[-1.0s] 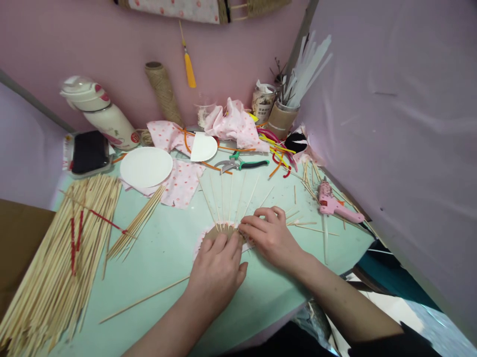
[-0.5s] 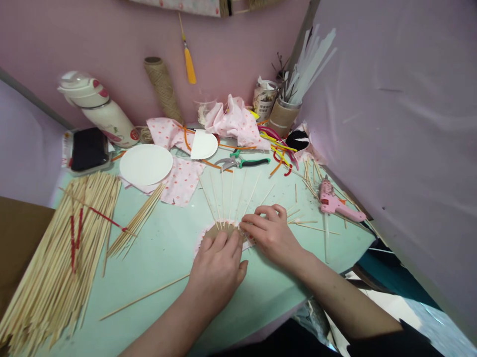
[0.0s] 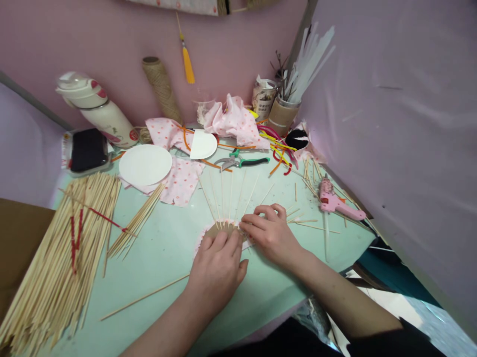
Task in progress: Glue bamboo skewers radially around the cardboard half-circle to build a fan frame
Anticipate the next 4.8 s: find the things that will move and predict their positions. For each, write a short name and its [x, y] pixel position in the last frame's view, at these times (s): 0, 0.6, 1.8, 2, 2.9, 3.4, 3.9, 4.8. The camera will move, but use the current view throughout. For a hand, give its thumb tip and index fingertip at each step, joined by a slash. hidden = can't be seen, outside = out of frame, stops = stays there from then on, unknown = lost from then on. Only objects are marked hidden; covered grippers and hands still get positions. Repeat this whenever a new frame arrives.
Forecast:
right hand: [245, 228]/[242, 227] [245, 228]/[242, 227] [245, 227]/[242, 226] [245, 227]/[242, 226] [252, 227]/[246, 228] [252, 228]/[246, 228] [251, 230]/[246, 231] [259, 224]/[251, 224]

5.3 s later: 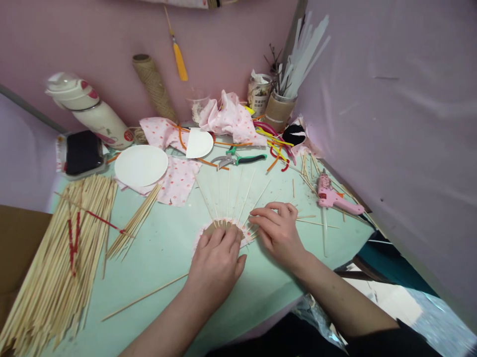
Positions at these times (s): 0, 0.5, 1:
right hand: [258, 220]/[249, 222] [249, 225]/[239, 220] [247, 225]/[239, 221]

